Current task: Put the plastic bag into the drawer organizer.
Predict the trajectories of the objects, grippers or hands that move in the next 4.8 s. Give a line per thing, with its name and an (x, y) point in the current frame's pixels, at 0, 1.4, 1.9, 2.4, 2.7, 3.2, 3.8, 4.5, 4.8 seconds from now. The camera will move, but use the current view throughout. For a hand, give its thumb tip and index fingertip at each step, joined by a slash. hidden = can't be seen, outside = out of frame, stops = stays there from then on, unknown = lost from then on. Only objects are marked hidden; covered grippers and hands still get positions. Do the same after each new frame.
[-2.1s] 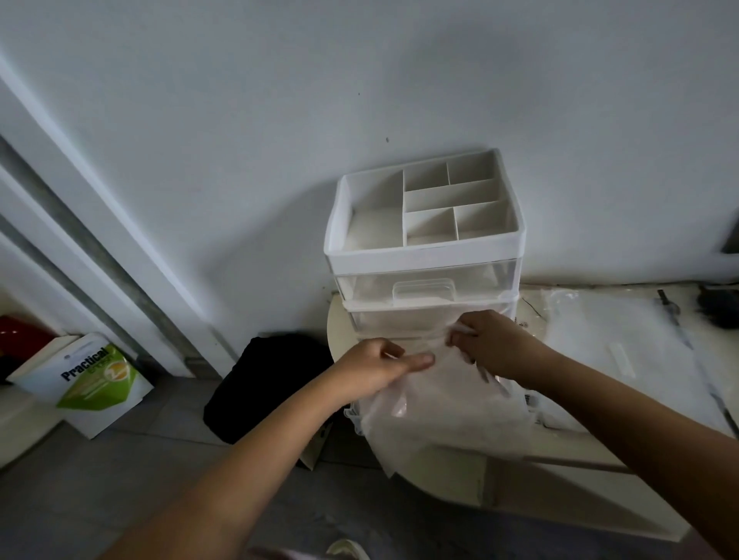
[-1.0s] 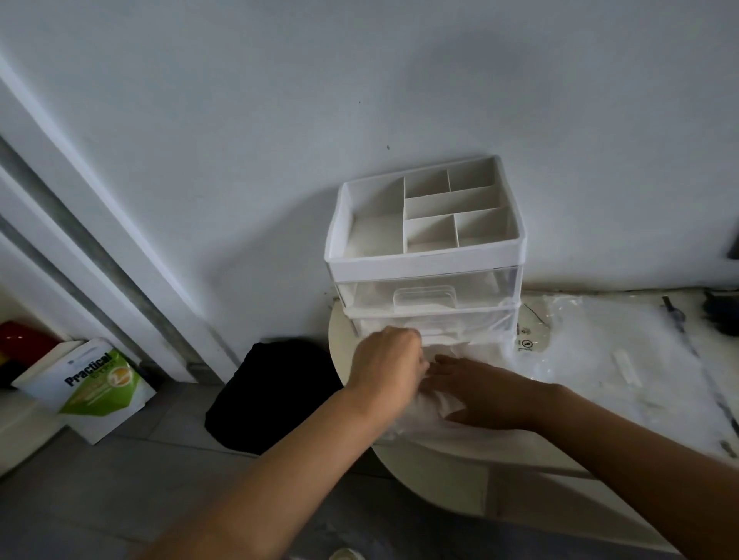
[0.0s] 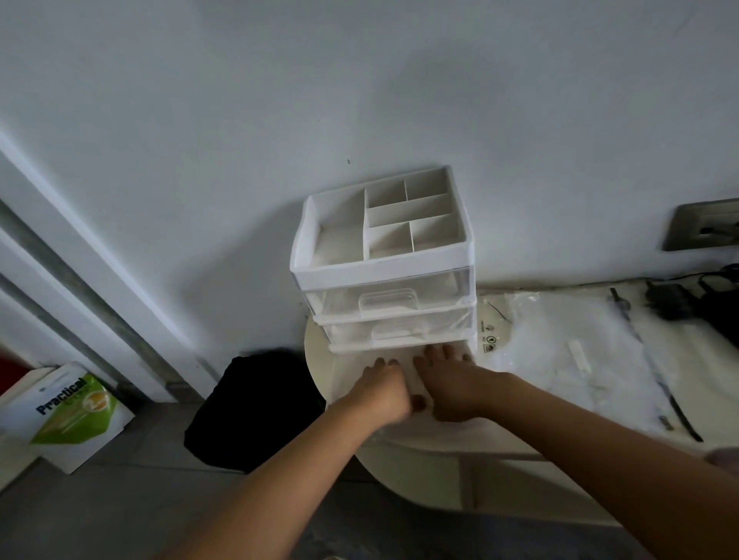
clear thin plastic glove: (416, 398) (450, 396) (450, 396) (450, 396) (450, 396) (450, 396) hidden hidden hidden
clear thin plastic glove: hidden hidden hidden (659, 363) (668, 353) outside (738, 386) (445, 388) (416, 382)
left hand: (422, 396)/(401, 370) (487, 354)/(461, 377) (634, 391)/(589, 347) (627, 389)/(590, 347) (632, 393)/(591, 349) (608, 290)/(593, 299) (601, 363)/(584, 357) (408, 349)/(411, 350) (371, 352)/(368, 359)
right hand: (425, 405)/(414, 356) (691, 374)/(682, 365) (663, 368)/(667, 371) (645, 370)/(640, 352) (667, 337)/(657, 337) outside/(710, 236) (614, 241)/(613, 276) (452, 331)/(465, 346) (470, 319)/(480, 306)

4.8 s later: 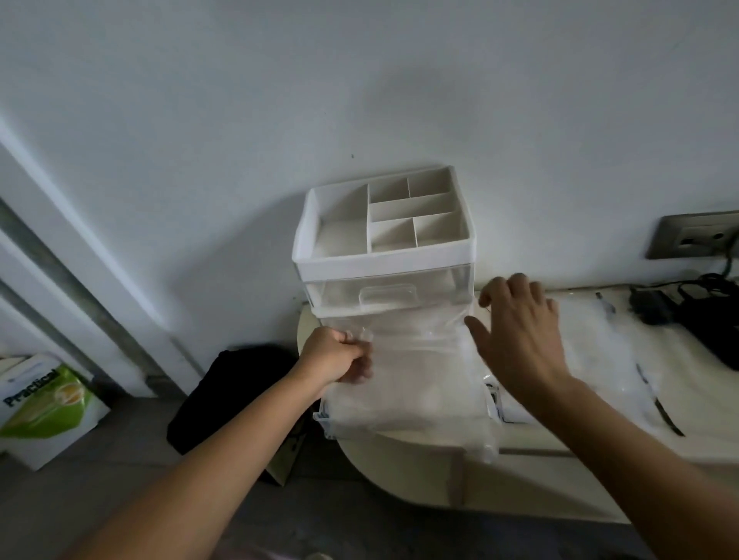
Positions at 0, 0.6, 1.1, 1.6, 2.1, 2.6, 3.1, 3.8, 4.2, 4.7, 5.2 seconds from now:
clear thin plastic glove: (416, 375) (403, 392) (402, 390) (422, 397) (427, 390) (427, 390) (427, 390) (427, 390) (427, 390) hidden hidden
clear thin plastic glove: hidden hidden hidden hidden hidden hidden (628, 346) (698, 327) (610, 315) (552, 352) (450, 367)
left hand: (367, 347)/(365, 354) (364, 332)/(358, 328) (383, 402)/(366, 360) (383, 403)/(396, 353) (446, 321)/(420, 346) (602, 390)/(565, 346) (613, 396)/(574, 350) (586, 280)/(648, 331) (562, 306)/(581, 329) (498, 325)/(516, 335) (404, 331)/(407, 341)
right hand: (468, 316)/(478, 303) (389, 381)/(389, 379) (415, 370)/(402, 350) (430, 360)/(422, 357) (669, 349)/(654, 353) (643, 371)/(647, 373) (663, 331)/(660, 338) (720, 263)/(727, 266) (645, 255)/(660, 261) (527, 276)/(518, 295) (451, 340)/(466, 348)

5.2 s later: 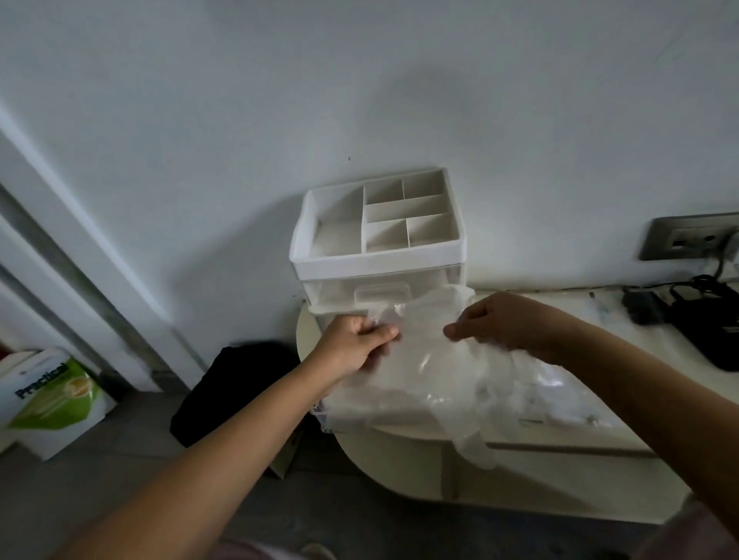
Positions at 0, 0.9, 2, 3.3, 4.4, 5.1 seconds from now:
clear thin plastic glove: (439, 364) (382, 382) (394, 382) (387, 382) stops
clear thin plastic glove: hidden hidden hidden (599, 361) (713, 302) (619, 342)
left hand: (395, 329)/(398, 339) (352, 351)/(343, 362) (363, 400)/(361, 354) (575, 389)/(531, 347) (588, 376)/(543, 348) (582, 315)/(572, 313)
right hand: (439, 337)/(455, 346) (391, 388)/(370, 355) (435, 390)/(420, 352) (618, 370)/(618, 332) outside/(732, 278) (618, 265)/(632, 276)

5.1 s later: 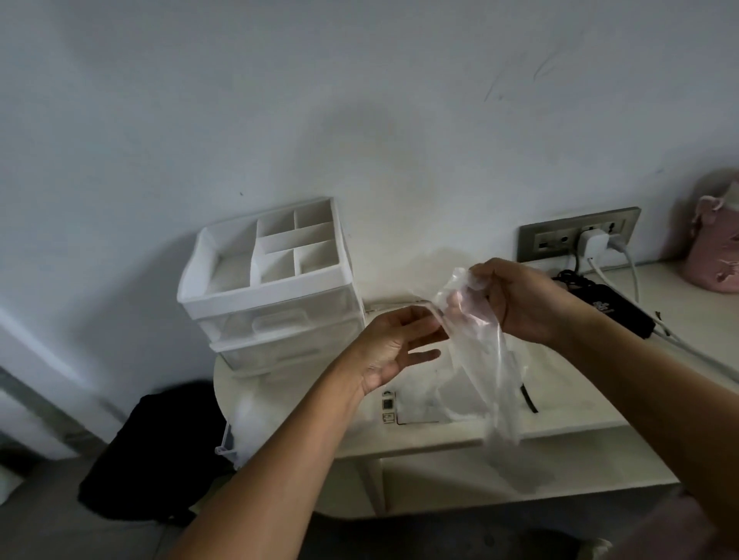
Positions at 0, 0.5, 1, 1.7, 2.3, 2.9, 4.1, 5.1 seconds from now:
clear thin plastic glove: (476, 341) (446, 360) (382, 384) (289, 417) (304, 415) (316, 406) (289, 397) (289, 397)
clear thin plastic glove: (510, 450) outside outside outside outside outside outside (478, 541)
left hand: (444, 321)/(443, 319) (414, 324)/(430, 326) (347, 343)/(343, 348) (253, 385)/(254, 394) (290, 408)/(292, 400) (290, 424)/(289, 395) (427, 539)/(427, 523) (477, 543)/(475, 508)
right hand: (469, 273)/(474, 283) (421, 301)/(403, 312) (385, 333)/(385, 345) (293, 411)/(289, 406) (300, 421)/(295, 419) (351, 397)/(330, 371) outside/(514, 551) (469, 504)/(462, 509)

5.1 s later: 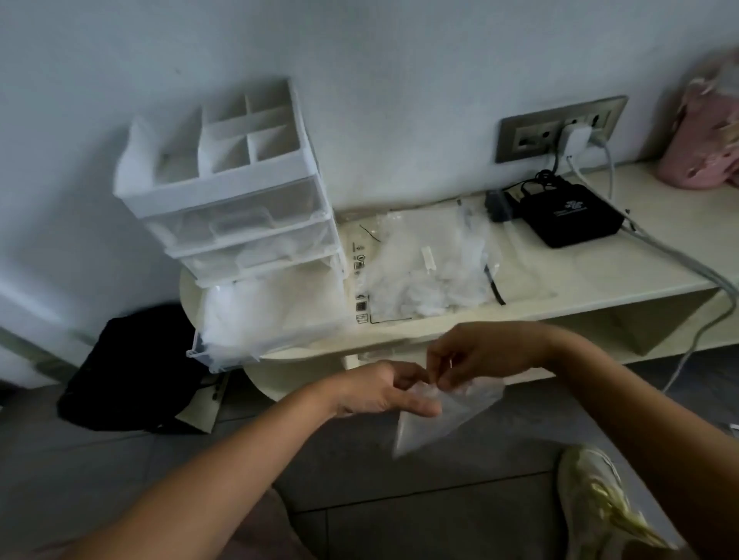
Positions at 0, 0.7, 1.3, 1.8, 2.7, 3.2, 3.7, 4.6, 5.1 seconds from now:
clear thin plastic glove: (445, 410) (294, 305) (257, 301) (262, 282) (239, 295) (252, 312) (280, 311) (267, 303) (267, 303)
left hand: (443, 412)/(443, 387) (297, 302)/(328, 301) (235, 258)/(267, 242) (248, 251)/(266, 244) (210, 281)/(210, 286) (238, 274)/(233, 267) (265, 331)/(260, 307) (431, 278)/(419, 264) (447, 289)/(422, 254)
right hand: (438, 382)/(431, 386) (332, 238)/(319, 243) (249, 240)/(253, 252) (236, 245)/(241, 222) (253, 244)/(262, 239) (265, 329)/(260, 297) (329, 316)/(300, 290) (483, 278)/(473, 245) (483, 263)/(494, 239)

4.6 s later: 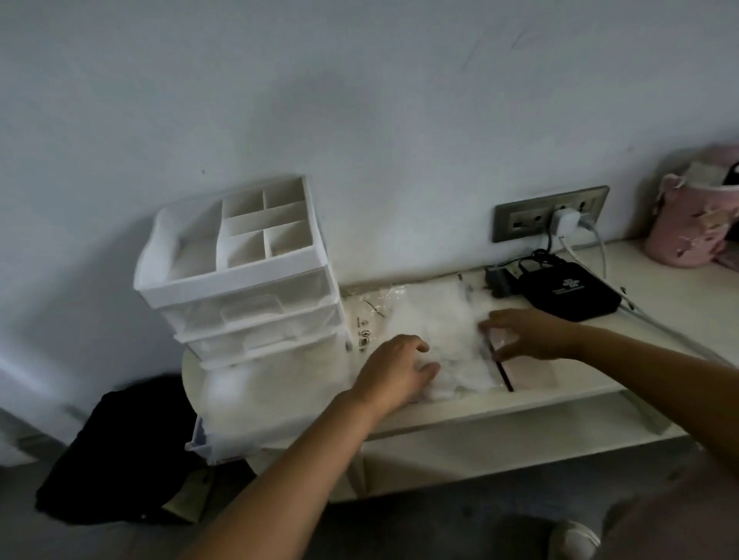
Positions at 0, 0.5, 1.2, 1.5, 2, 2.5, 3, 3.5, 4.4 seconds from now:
clear thin plastic glove: hidden hidden hidden (474, 323) (468, 325) (493, 295) (493, 272) (469, 310) (415, 292)
left hand: (441, 362)/(428, 344) (457, 370)/(430, 333) (461, 368)/(432, 329) (462, 369)/(431, 334) (457, 370)/(430, 332) (456, 366)/(428, 333) (494, 295)/(453, 243) (409, 308)/(416, 313) (362, 265)/(377, 273)
right hand: (492, 359)/(480, 323) (491, 342)/(500, 317) (490, 314)/(495, 310) (484, 298)/(487, 303) (476, 302)/(480, 309) (508, 247)/(512, 255) (480, 234)/(478, 242) (452, 272)/(461, 271) (343, 311)/(328, 299)

